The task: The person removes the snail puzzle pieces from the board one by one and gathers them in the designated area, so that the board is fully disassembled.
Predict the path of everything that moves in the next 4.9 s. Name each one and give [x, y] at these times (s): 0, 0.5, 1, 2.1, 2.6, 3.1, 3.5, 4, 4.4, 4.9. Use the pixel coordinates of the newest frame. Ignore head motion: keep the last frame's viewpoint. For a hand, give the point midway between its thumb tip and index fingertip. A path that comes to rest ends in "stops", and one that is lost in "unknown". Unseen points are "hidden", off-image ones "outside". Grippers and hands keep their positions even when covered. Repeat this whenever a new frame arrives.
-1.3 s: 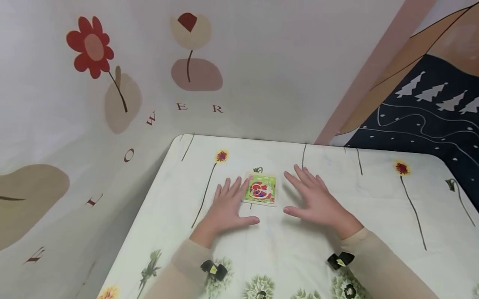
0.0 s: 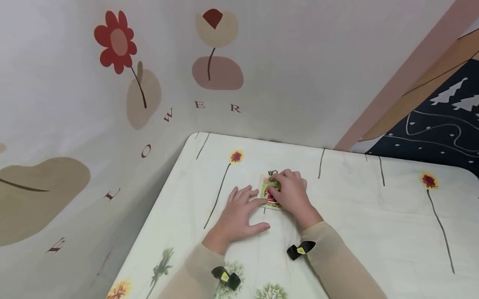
green puzzle piece with pink flower: [266, 181] [266, 181] [266, 180] [302, 184] [302, 185] hidden hidden hidden hidden hidden
right hand: [261, 184] [263, 183] [260, 182] [300, 185] [300, 187] [280, 183] [273, 185] stops

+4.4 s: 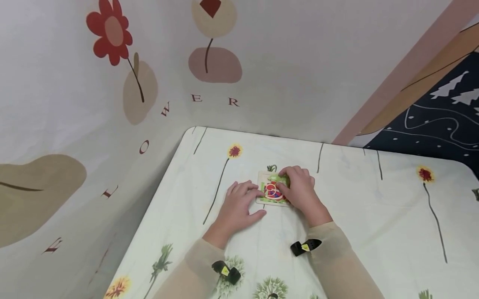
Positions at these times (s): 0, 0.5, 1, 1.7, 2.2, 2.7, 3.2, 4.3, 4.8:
green edge puzzle piece: [274, 179] [273, 179] [274, 179] [297, 175] [314, 180] stops
green corner puzzle piece: [285, 180] [285, 180] [285, 180] [285, 180] [285, 180] [285, 180] [285, 180] [282, 181] [300, 176]
right hand: [272, 180] [270, 182] [268, 180] [292, 176] [313, 180] [311, 181] [311, 179] [277, 182] [295, 177]

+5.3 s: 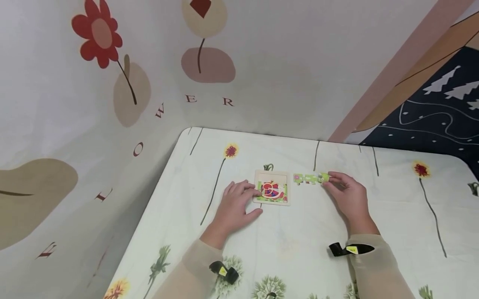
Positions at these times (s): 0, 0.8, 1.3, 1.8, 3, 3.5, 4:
red and green puzzle piece: [265, 186] [265, 186] [265, 186] [264, 185] [264, 186] [264, 185] [287, 183]
right hand: [320, 178] [322, 182] [306, 177] [259, 186] [257, 187] [257, 185] [279, 183]

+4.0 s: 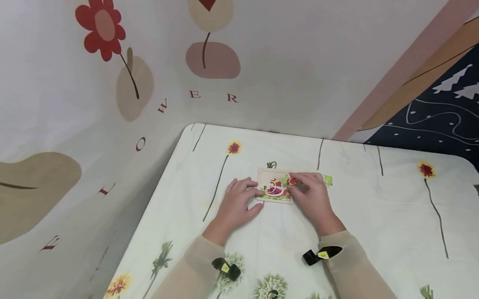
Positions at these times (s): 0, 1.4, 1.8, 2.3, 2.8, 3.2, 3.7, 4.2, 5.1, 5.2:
red and green puzzle piece: [290, 181] [303, 188] stops
red and white puzzle piece: [276, 184] [276, 184] [276, 184] [276, 184] [276, 183] [276, 182] [277, 183] [304, 182] [315, 187] [315, 187]
right hand: [282, 181] [297, 188] [286, 184] [269, 185] [269, 185] [269, 185] [272, 185] [302, 186] [313, 191] [313, 191]

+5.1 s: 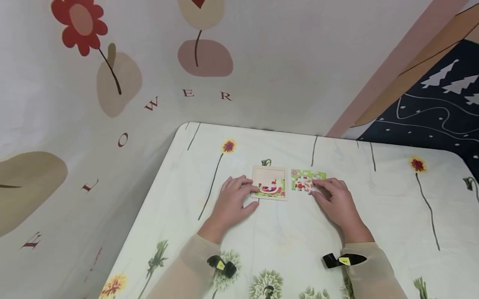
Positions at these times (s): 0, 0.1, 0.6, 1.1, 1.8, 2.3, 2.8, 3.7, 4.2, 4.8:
pale green and red puzzle piece: [279, 184] [279, 184] [279, 184] [279, 184] [278, 183] [277, 182] [278, 183] [322, 187] stops
right hand: [307, 188] [307, 187] [293, 189] [267, 184] [268, 184] [270, 182] [271, 183] [314, 187] [317, 187] [263, 186]

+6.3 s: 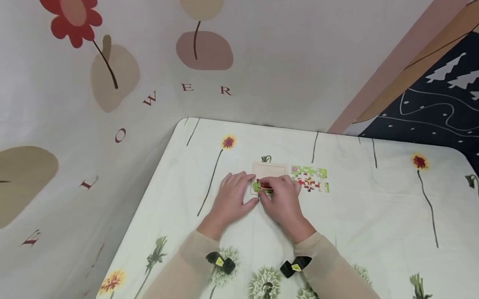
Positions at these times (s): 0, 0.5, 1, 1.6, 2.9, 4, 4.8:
green puzzle piece with snail tail: [257, 186] [259, 186] [287, 192] [297, 195] hidden hidden hidden
right hand: [253, 187] [254, 187] [283, 196] [293, 198] [265, 189] stops

